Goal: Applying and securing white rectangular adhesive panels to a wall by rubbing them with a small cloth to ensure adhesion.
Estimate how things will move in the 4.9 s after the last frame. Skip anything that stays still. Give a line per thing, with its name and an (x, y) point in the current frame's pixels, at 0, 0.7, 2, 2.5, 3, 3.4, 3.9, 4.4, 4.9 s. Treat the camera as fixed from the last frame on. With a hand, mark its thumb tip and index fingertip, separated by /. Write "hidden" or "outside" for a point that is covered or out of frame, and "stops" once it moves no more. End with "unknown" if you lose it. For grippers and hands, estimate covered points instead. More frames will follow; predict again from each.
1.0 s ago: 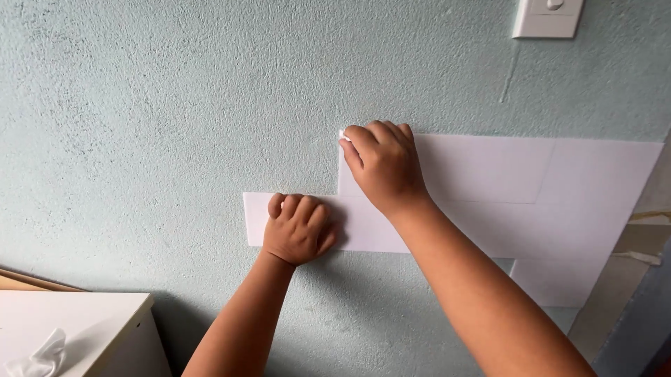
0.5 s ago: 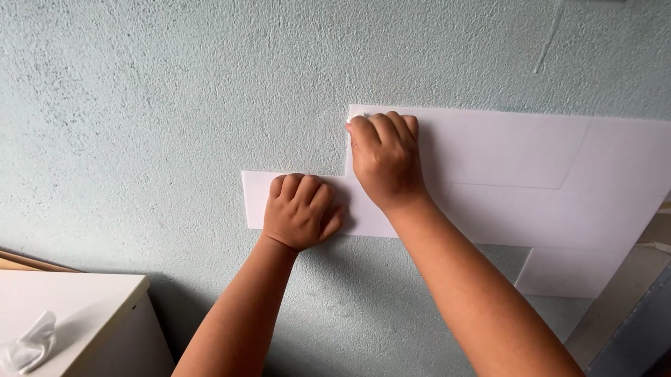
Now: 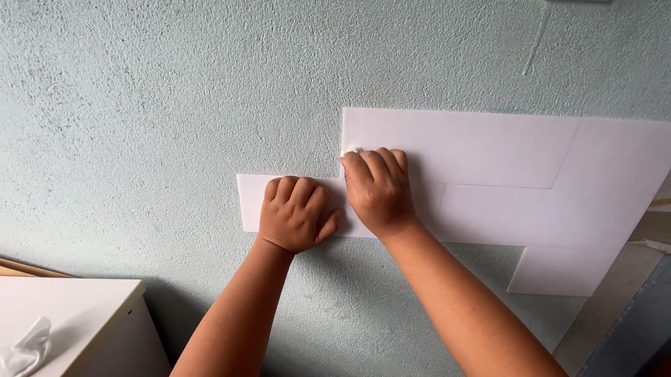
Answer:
small crumpled white cloth: (353, 152) (351, 111) (411, 114) (469, 119) (519, 118) (567, 125) (574, 133) (387, 127) (605, 149)
right hand: (347, 151)/(348, 163) (353, 107)/(357, 110) (411, 108)/(424, 131) (471, 114)/(482, 136) (520, 117)/(526, 137) (563, 121)/(566, 134) (563, 131)/(572, 141) (383, 130)/(393, 146) (592, 145)/(605, 137)

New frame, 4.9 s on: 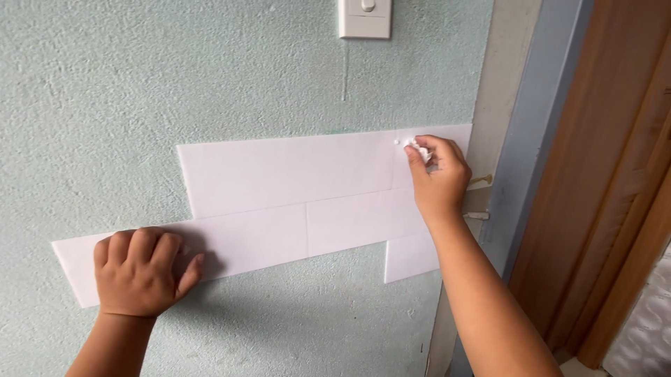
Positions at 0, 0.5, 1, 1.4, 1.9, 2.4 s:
small crumpled white cloth: (420, 151) (397, 141) (457, 88) (404, 134) (441, 106) (425, 183)
right hand: (412, 148)/(418, 141) (403, 141)/(399, 141) (458, 81)/(457, 85) (397, 131)/(399, 129) (435, 103)/(438, 105) (430, 184)/(436, 187)

